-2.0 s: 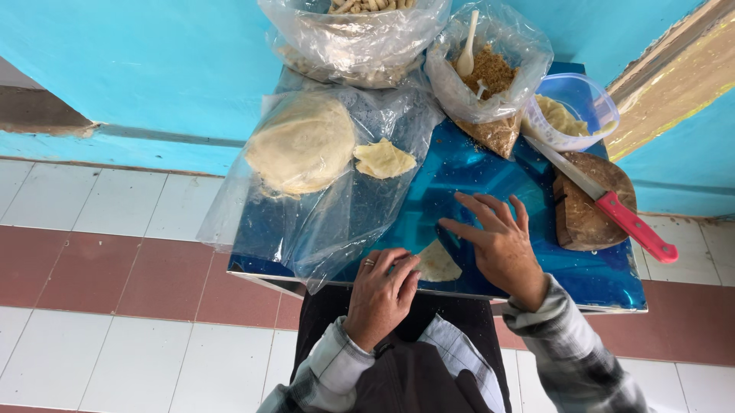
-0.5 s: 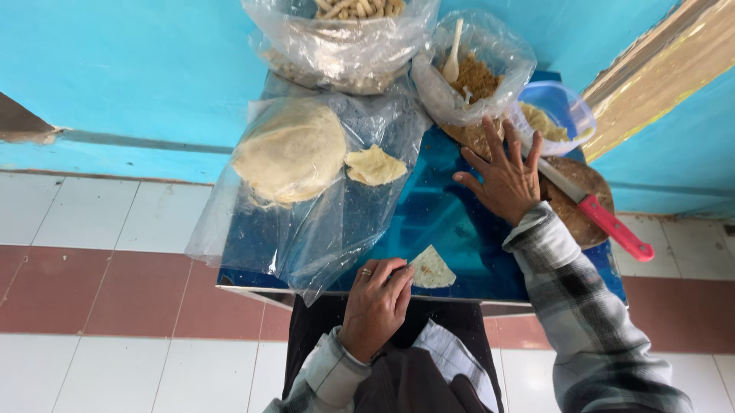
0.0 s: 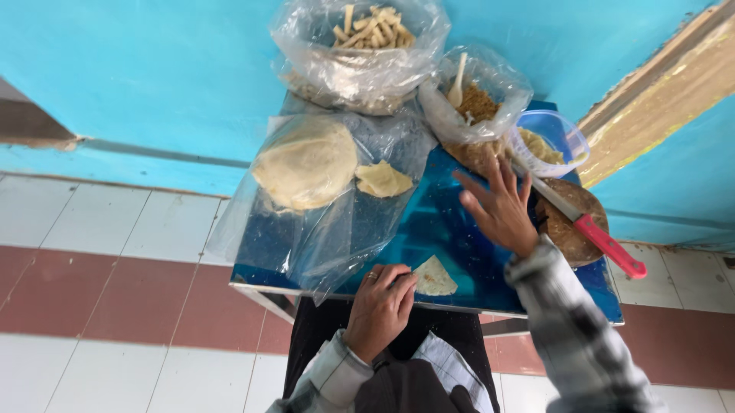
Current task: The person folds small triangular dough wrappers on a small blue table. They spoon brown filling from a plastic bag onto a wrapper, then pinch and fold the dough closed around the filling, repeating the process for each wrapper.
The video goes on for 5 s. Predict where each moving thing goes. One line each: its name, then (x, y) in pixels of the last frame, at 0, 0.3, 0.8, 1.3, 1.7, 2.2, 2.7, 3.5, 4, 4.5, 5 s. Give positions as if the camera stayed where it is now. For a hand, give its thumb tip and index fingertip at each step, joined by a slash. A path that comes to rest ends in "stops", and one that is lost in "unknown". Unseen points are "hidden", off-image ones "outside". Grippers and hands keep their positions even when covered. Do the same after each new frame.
left hand: (413, 287)/(414, 277) (411, 288)/(412, 277) (410, 290)/(411, 278) (415, 293)/(417, 279) (414, 290)/(415, 278) (415, 291)/(417, 279) (414, 292)/(415, 280) (414, 290)/(416, 281) (419, 292)/(420, 285) (422, 309)/(426, 292) (415, 302)/(417, 288)
right hand: (463, 199)/(458, 176) (430, 332)/(428, 280) (524, 178)/(538, 161) (522, 232)/(512, 205) (436, 316)/(437, 265) (449, 309)/(446, 270) (453, 304)/(443, 270) (500, 278)/(505, 253) (430, 36)/(426, 25) (488, 97)/(482, 99) (475, 119)/(491, 118)

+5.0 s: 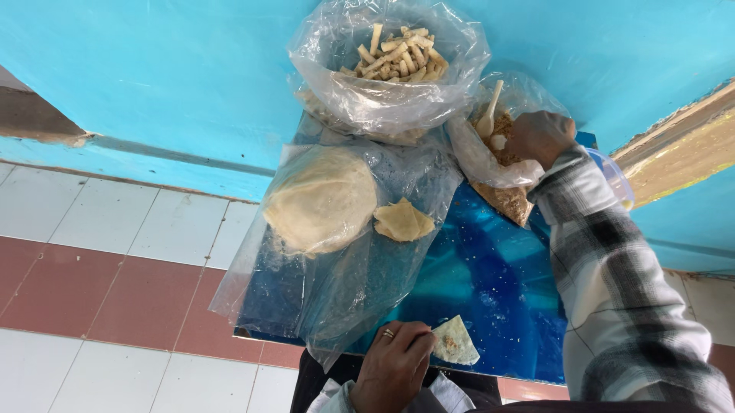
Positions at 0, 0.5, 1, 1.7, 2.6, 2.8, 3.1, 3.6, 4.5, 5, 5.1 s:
small translucent plastic spoon: (500, 142) (494, 145) (487, 148) (508, 216) (470, 346) (470, 349) (472, 352) (539, 235) (505, 160) stops
left hand: (428, 353)/(431, 339) (424, 349)/(428, 338) (415, 339)/(417, 333) (417, 343)/(421, 329) (439, 332)/(439, 319) (439, 332)/(438, 320) (435, 335)/(435, 320) (428, 340)/(434, 331) (420, 332)/(414, 330) (428, 346)/(428, 332) (429, 345)/(429, 331)
right hand: (502, 147)/(519, 146) (494, 162)/(490, 157) (489, 143)/(490, 146) (530, 217)/(521, 228) (477, 348)/(484, 345) (476, 354)/(481, 351) (479, 360)/(481, 353) (559, 254)/(563, 258) (460, 353)/(472, 347) (456, 352)/(467, 333) (460, 349)/(470, 331)

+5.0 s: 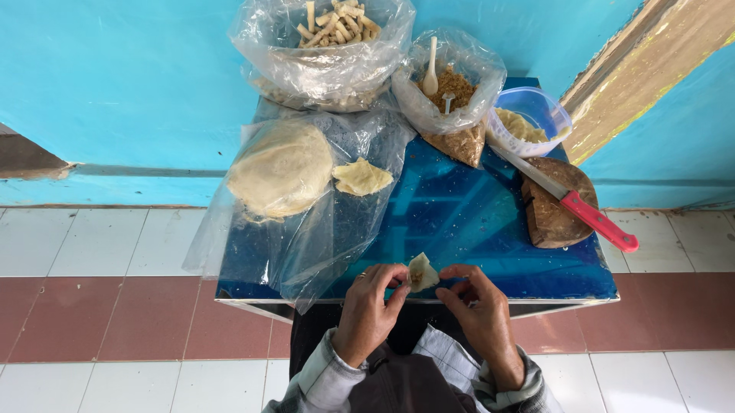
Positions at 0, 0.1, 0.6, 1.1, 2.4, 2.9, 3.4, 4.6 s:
right hand: (439, 293)/(447, 275) (441, 290)/(448, 272) (440, 291)/(447, 267) (426, 288)/(417, 275) (444, 285)/(441, 276) (441, 290)/(451, 279) (439, 287)/(446, 281) (440, 283)/(451, 271)

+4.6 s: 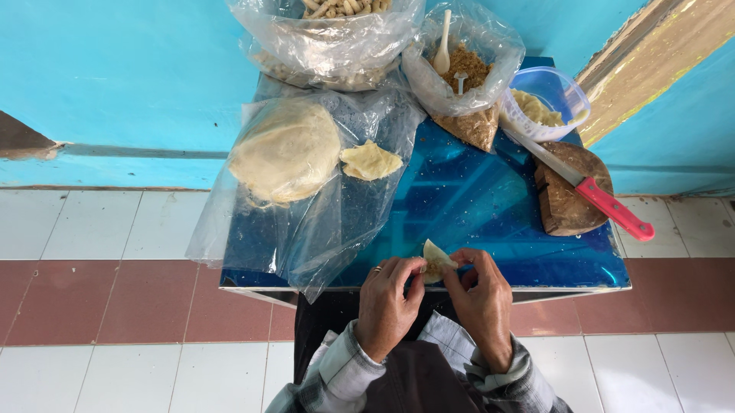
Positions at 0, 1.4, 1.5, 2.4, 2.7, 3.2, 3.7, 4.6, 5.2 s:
triangular dough wrapper: (434, 262) (425, 254) (427, 254) (428, 250) (422, 253) (421, 247) (424, 229) hidden hidden
left hand: (423, 277)/(422, 263) (421, 260)/(417, 257) (421, 256)/(416, 252) (423, 245)/(415, 245) (419, 257)/(416, 254) (417, 252)/(419, 243) (396, 221)/(404, 216) (403, 226)/(411, 219) (398, 220)/(406, 217)
right hand: (447, 270)/(458, 257) (428, 265)/(434, 255) (431, 260)/(434, 251) (432, 265)/(435, 255) (431, 250)/(431, 244) (432, 246)/(430, 240) (423, 256)/(430, 221) (384, 170)/(383, 164) (379, 158)/(381, 154)

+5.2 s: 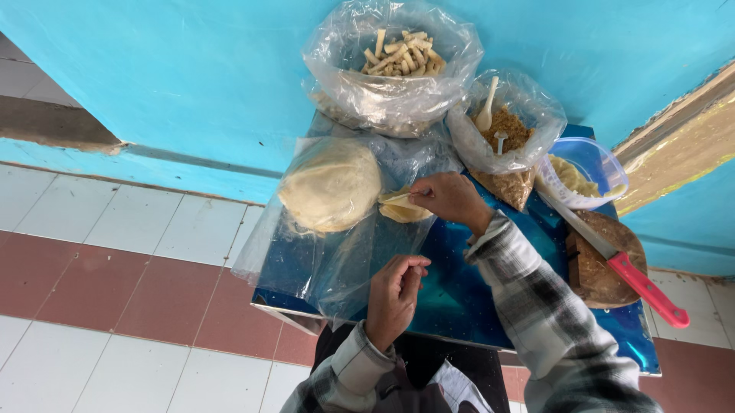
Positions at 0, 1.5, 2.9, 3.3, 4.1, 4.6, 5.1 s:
triangular dough wrapper: (401, 200) (456, 290) stops
left hand: (421, 263)/(429, 262) (438, 313)/(439, 298) (441, 316)/(444, 298) (441, 318)/(444, 301) (443, 317)/(445, 301) (440, 319)/(444, 301) (443, 326)/(446, 308)
right hand: (410, 200)/(412, 195) (535, 259)/(524, 244) (493, 300)/(462, 277) (495, 292)/(460, 281) (492, 294)/(464, 279) (490, 303)/(466, 294) (501, 120)/(510, 126)

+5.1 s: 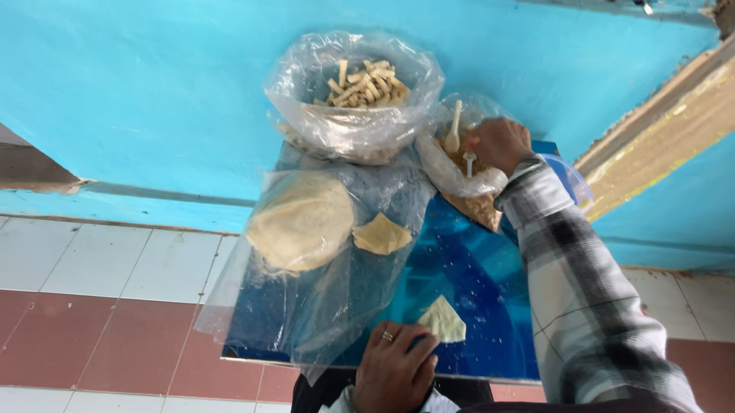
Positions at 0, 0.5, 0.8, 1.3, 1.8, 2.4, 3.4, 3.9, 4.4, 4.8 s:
small translucent plastic spoon: (470, 164) (473, 158) (470, 167) (492, 156) (495, 159) (456, 320) (459, 320) (458, 321) (476, 235) (470, 159)
left hand: (432, 360)/(434, 340) (434, 358)/(434, 340) (420, 335)/(416, 314) (419, 332)/(412, 329) (423, 327)/(417, 326) (435, 331)/(427, 309) (432, 332)/(427, 317) (432, 339)/(430, 322) (421, 340)/(413, 331) (430, 333)/(423, 331)
right hand: (470, 140)/(479, 145) (474, 165)/(494, 157) (481, 161)/(479, 164) (504, 154)/(502, 157) (511, 156)/(506, 157) (473, 319)/(472, 311) (476, 321)/(474, 313) (478, 321)/(477, 314) (507, 236)/(501, 230) (481, 223)/(495, 226)

